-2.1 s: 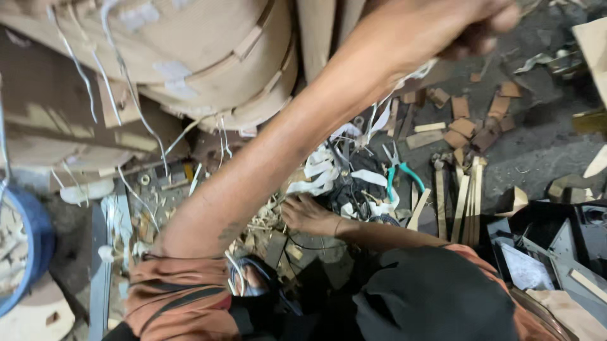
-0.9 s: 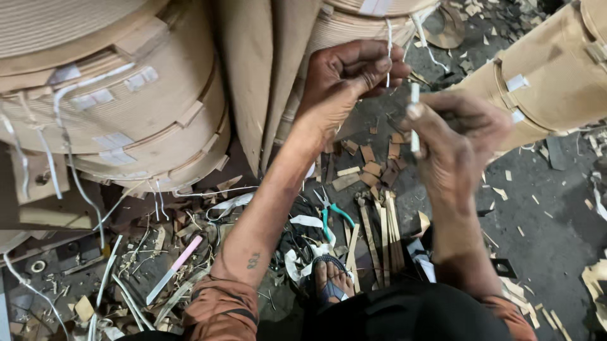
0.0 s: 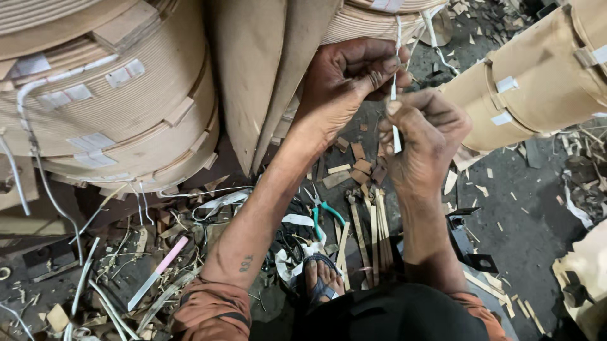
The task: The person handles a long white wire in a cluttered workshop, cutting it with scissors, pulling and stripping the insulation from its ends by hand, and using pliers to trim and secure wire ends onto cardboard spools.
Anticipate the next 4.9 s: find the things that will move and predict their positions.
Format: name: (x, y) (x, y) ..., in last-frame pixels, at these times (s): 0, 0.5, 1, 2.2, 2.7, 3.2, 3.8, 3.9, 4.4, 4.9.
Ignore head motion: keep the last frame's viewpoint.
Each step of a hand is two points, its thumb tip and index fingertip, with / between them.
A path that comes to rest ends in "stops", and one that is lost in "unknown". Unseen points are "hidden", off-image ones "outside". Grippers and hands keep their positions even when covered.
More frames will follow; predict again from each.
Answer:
short white sleeve piece: (396, 121) (396, 92) (400, 47) hidden hidden hidden (421, 29) stops
thin coil lead wire: (397, 55) (399, 45) hidden hidden hidden hidden (369, 69) (367, 71) (378, 73) (379, 69)
left hand: (393, 64)/(401, 52) (397, 67)/(403, 60) (413, 62)/(413, 55) (365, 88)/(365, 65) (379, 90)/(399, 75) (371, 68)/(385, 49) (364, 52)/(373, 37) (359, 48)/(361, 38) (362, 63)/(372, 43) (364, 61)/(388, 38)
right hand: (396, 104)/(397, 109) (406, 84)/(417, 75) (395, 90)/(403, 90) (426, 78)/(419, 79) (430, 70)/(436, 92) (400, 65)/(394, 76) (387, 51)/(371, 61) (373, 52)/(362, 56) (387, 70)/(401, 67) (392, 32)/(381, 42)

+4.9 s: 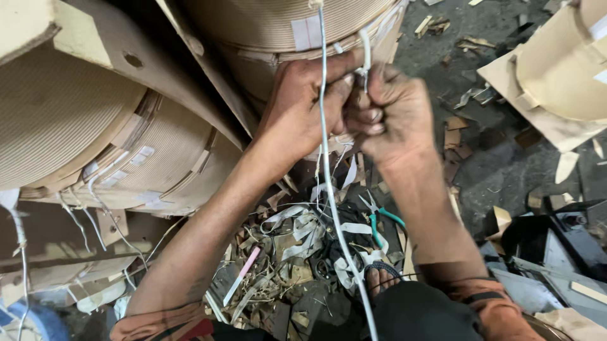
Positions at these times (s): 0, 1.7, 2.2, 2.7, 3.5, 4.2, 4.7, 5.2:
teal-handled pliers: (377, 213) (377, 213) (377, 213) (370, 223) (438, 68) (442, 47) (452, 41) (455, 37)
thin coil lead wire: (365, 81) hidden hidden hidden (377, 68) (390, 64) stops

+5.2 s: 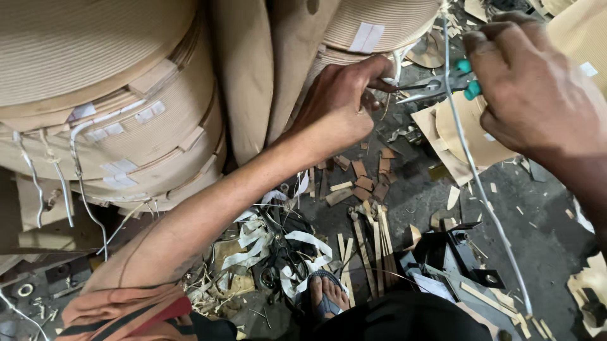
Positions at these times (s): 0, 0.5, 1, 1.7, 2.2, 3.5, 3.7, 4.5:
teal-handled pliers: (446, 85) (470, 81) (430, 88) (425, 102) (417, 162) (369, 143) (370, 146) (365, 154)
thin coil lead wire: (391, 93) (399, 85) (405, 83) (403, 89) hidden (384, 102) (382, 101) (376, 103)
left hand: (361, 108)/(390, 81) (358, 103)/(395, 73) (383, 110)/(399, 78) (379, 107)/(404, 51) (387, 94)/(389, 76) (353, 104)/(388, 83) (348, 103)/(384, 83) (347, 101)/(377, 86)
right hand: (493, 88)/(473, 37) (509, 86)/(486, 41) (483, 88)/(430, 69) (454, 97)/(455, 79) (401, 185)/(394, 179) (368, 185)/(352, 159) (369, 186)/(351, 162) (366, 197)/(358, 182)

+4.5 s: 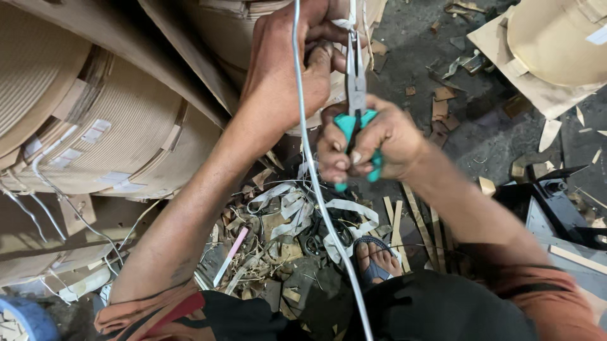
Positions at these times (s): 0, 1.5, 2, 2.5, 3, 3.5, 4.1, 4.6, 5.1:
teal-handled pliers: (357, 106) hidden hidden (375, 212) (325, 259) (301, 284) stops
black-handled scissors: (321, 222) (321, 222) (321, 222) (321, 222) (321, 222) (321, 222) (321, 222) (321, 222) (329, 232)
long white wire sleeving: (209, 283) (209, 283) (209, 283) (209, 283) (209, 283) (182, 334) outside outside (260, 340)

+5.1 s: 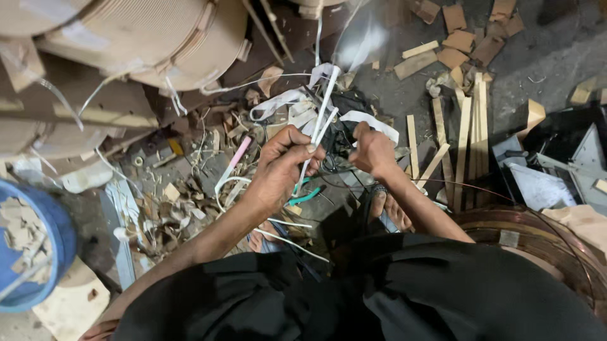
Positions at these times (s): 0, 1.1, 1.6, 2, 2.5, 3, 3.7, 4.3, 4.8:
black-handled scissors: (341, 147) (365, 139) (352, 148) (347, 148) (369, 147) (341, 174) (339, 197) (360, 194) hidden
long white wire sleeving: (249, 207) (239, 208) (235, 205) (232, 210) (233, 208) (224, 220) (229, 229) (230, 234) (231, 228)
white cloth tape strip: hidden (373, 185) (371, 186) (355, 198) (357, 184) (361, 176) stops
left hand: (310, 149)/(307, 150) (317, 175)/(313, 175) (313, 169)/(309, 170) (315, 172)/(312, 172) (312, 169)/(310, 167) (281, 158)/(281, 152) (299, 183)/(286, 179) (283, 182)/(276, 178) (304, 157)/(299, 155)
right hand: (354, 152)/(361, 135) (400, 156)/(374, 159) (381, 152)/(370, 157) (381, 152)/(355, 154) (375, 189)/(371, 179) (369, 214)/(355, 194) (363, 230)/(361, 201) (370, 210)/(368, 198) (417, 158)/(417, 158)

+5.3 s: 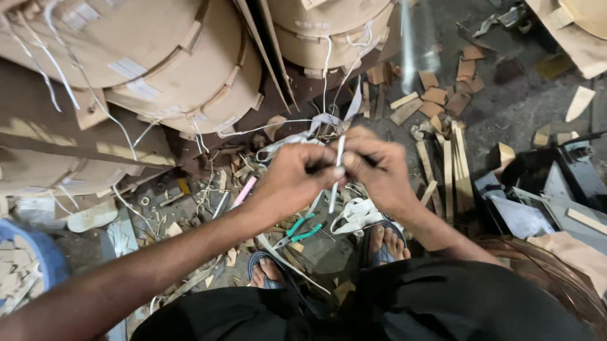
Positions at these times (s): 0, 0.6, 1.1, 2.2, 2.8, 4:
short white sleeve piece: (337, 173) (376, 161) (390, 79) (410, 33) (406, 15) outside
thin coil lead wire: hidden hidden (398, 28) outside outside (412, 38)
left hand: (341, 175)/(341, 177) (357, 182)/(360, 168) (397, 19)/(399, 22) outside outside outside
right hand: (345, 161)/(338, 151) (380, 148)/(377, 143) (393, 61)/(396, 57) (409, 13)/(423, 17) (408, 13)/(405, 8) outside

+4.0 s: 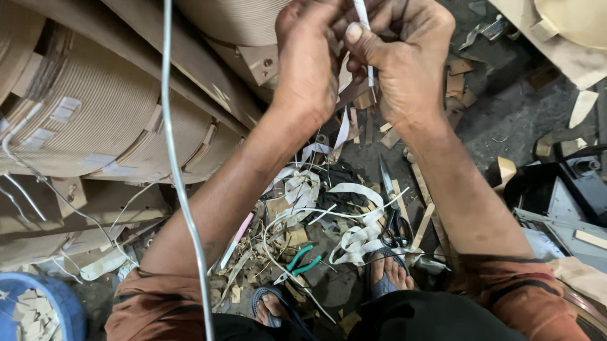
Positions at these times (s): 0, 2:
left hand: outside/(350, 9) (378, 119)/(385, 128)
right hand: (347, 22)/(367, 32) (329, 233)/(324, 224)

